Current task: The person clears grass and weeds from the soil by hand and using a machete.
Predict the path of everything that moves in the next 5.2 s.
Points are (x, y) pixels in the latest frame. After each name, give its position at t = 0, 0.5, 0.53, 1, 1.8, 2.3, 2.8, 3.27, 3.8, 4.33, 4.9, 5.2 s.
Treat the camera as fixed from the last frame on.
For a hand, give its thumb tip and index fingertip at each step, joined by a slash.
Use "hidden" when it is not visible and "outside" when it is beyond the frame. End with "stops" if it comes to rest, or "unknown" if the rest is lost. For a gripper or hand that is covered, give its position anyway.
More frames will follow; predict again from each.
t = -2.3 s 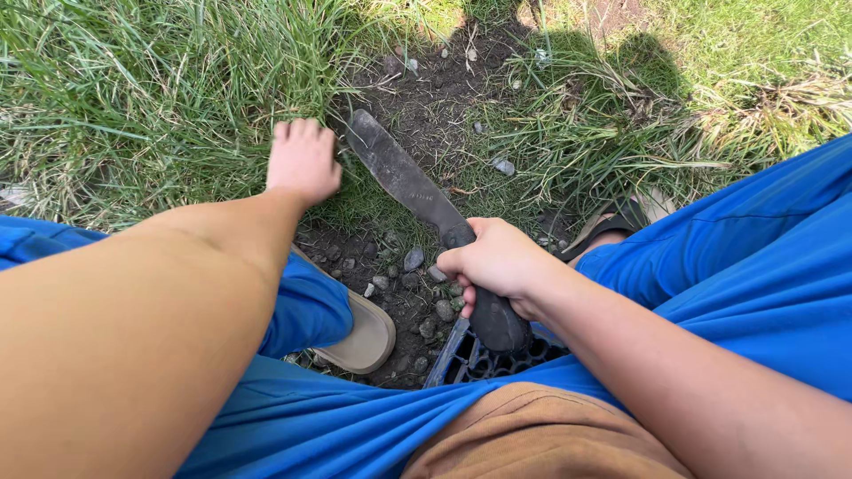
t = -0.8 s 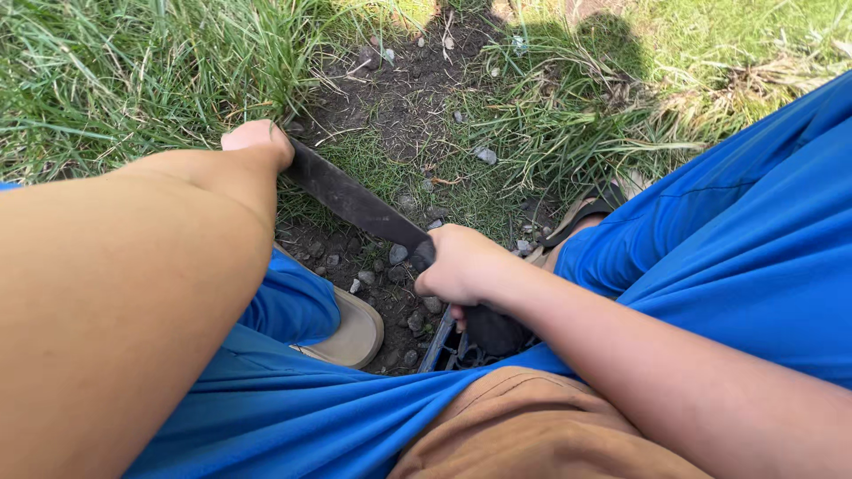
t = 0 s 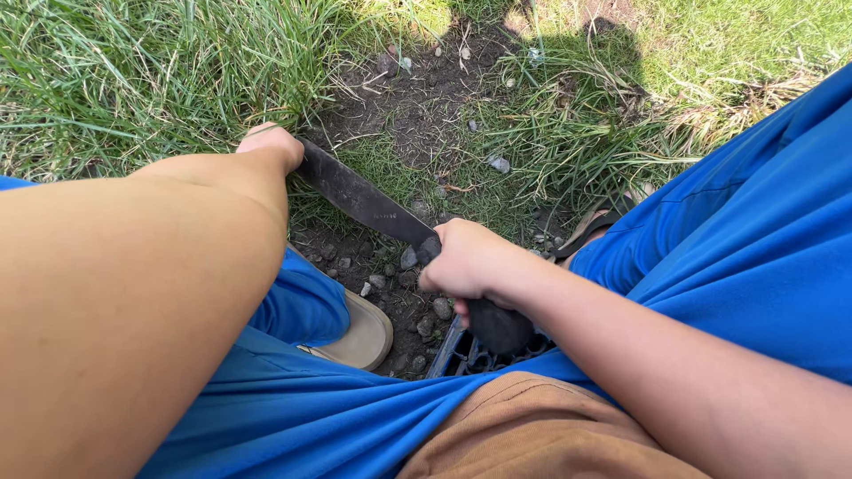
black-handled machete: (407, 232) (409, 229) (413, 226) (393, 228) (390, 238) (483, 186) (430, 228) (415, 221) (476, 167) (475, 162) (460, 159) (459, 149)
left hand: (291, 148)/(278, 147) (292, 147)/(277, 145) (292, 147)/(276, 146) (296, 149)/(280, 147) (292, 149)/(279, 147) (303, 160)/(285, 138) (292, 140)/(278, 138) (281, 142)/(277, 143) (315, 151)/(305, 135) (357, 120)/(347, 91) (309, 85)/(300, 67) (316, 82)/(328, 53)
right hand: (422, 282)/(425, 266) (431, 282)/(432, 271) (439, 277)/(435, 265) (396, 277)/(408, 272) (390, 284)/(401, 278) (506, 237)/(505, 225) (441, 278)/(441, 267) (411, 276)/(418, 270) (462, 216)/(468, 210) (465, 210)/(473, 204) (458, 213)/(462, 207) (457, 204)/(458, 193)

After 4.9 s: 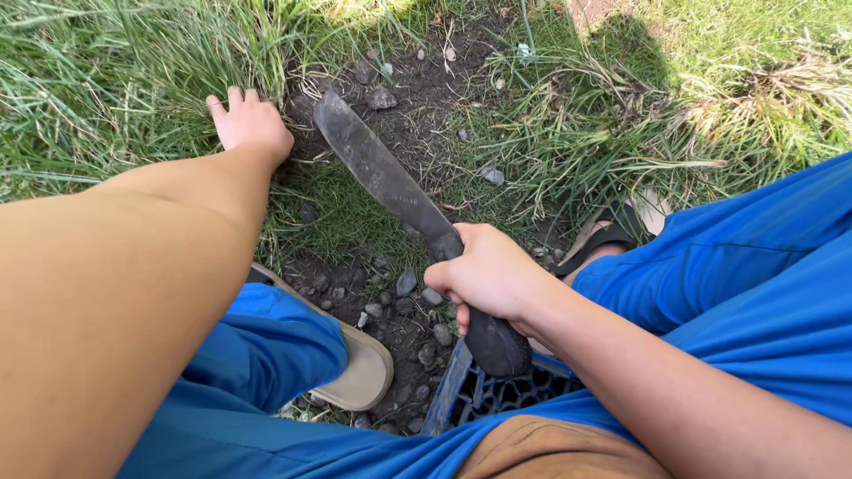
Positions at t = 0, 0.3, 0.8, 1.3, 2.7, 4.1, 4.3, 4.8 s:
black-handled machete: (429, 222) (426, 213) (414, 208) (393, 232) (366, 301) (367, 303) (373, 294) (377, 295)
left hand: (272, 127)/(262, 108) (280, 123)/(290, 91) (247, 113)/(242, 109) (233, 168)/(237, 164) (122, 341)/(127, 338) (229, 208)/(231, 208) (250, 162)/(250, 162) (285, 163)/(261, 160)
right hand: (431, 281)/(436, 272) (429, 273)/(430, 258) (423, 270)/(425, 249) (404, 297)/(409, 278) (384, 375)/(386, 349) (387, 378)/(389, 361) (387, 362)/(395, 346) (376, 357)/(397, 346)

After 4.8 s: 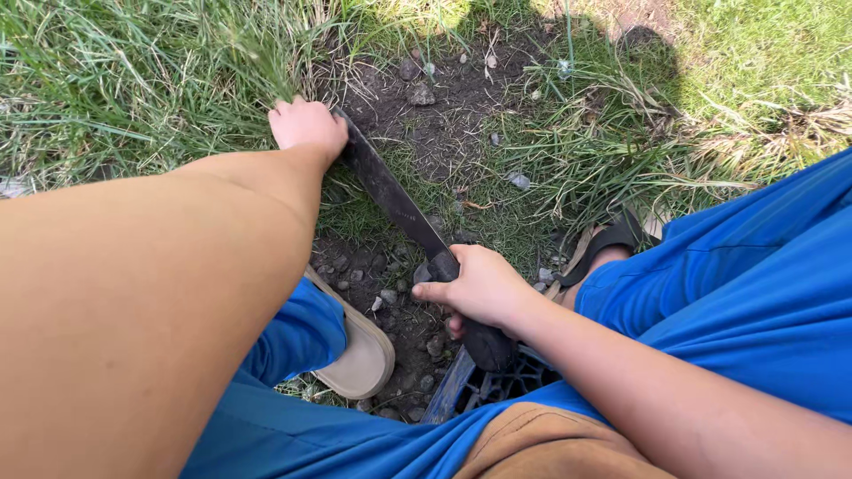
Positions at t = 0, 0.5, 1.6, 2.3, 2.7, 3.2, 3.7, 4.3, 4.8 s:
black-handled machete: (423, 236) (423, 237) (418, 229) (419, 191) (409, 228) (408, 216) (424, 193) (498, 108) (483, 172)
bunch of long grass: hidden hidden (288, 110) (275, 119) (278, 121) (280, 127) (321, 175) (448, 128) hidden
left hand: (334, 121)/(312, 116) (299, 123)/(296, 122) (308, 126)/(314, 142) (294, 128)/(307, 141) (294, 131)/(309, 144) (292, 136)/(305, 146) (351, 174)/(357, 188) (492, 145)/(484, 131) (357, 187)/(343, 162)
right hand: (417, 290)/(436, 284) (428, 295)/(441, 289) (422, 233)/(448, 279) (431, 195)/(441, 233) (417, 223)/(434, 263) (412, 222)/(425, 261) (427, 195)/(438, 232) (509, 121)/(505, 175) (488, 177)/(491, 222)

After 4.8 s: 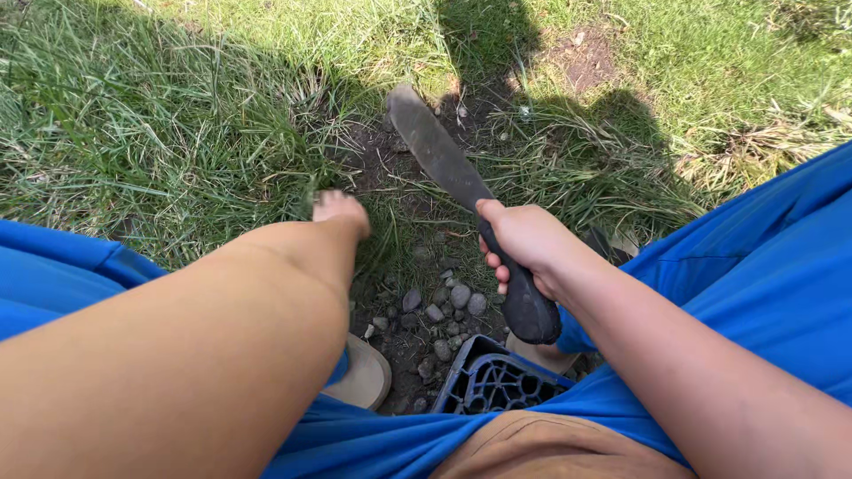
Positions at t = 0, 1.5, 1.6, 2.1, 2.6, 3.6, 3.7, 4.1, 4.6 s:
black-handled machete: (475, 200) (473, 142) (480, 152) (437, 199) (431, 185) (427, 153) (417, 203) (463, 148) (473, 161)
small tuft of grass: (319, 196) (525, 147) hidden hidden hidden hidden hidden hidden hidden
clump of grass with roots: hidden hidden hidden (300, 138) (306, 126) (270, 118) (266, 122) (300, 148) hidden
left hand: (361, 220)/(348, 198) (542, 144)/(538, 144) (527, 147)/(515, 144) (354, 149)/(351, 162) (365, 137)/(361, 119) (315, 139)/(310, 142) (315, 141)/(311, 145) (363, 170)/(361, 174) (437, 152)/(430, 153)
right hand: (480, 204)/(485, 245) (478, 153)/(481, 199) (482, 160)/(484, 204) (443, 202)/(444, 242) (439, 190)/(436, 230) (432, 188)/(439, 223) (424, 209)/(434, 243) (471, 161)/(471, 202) (476, 174)/(479, 217)

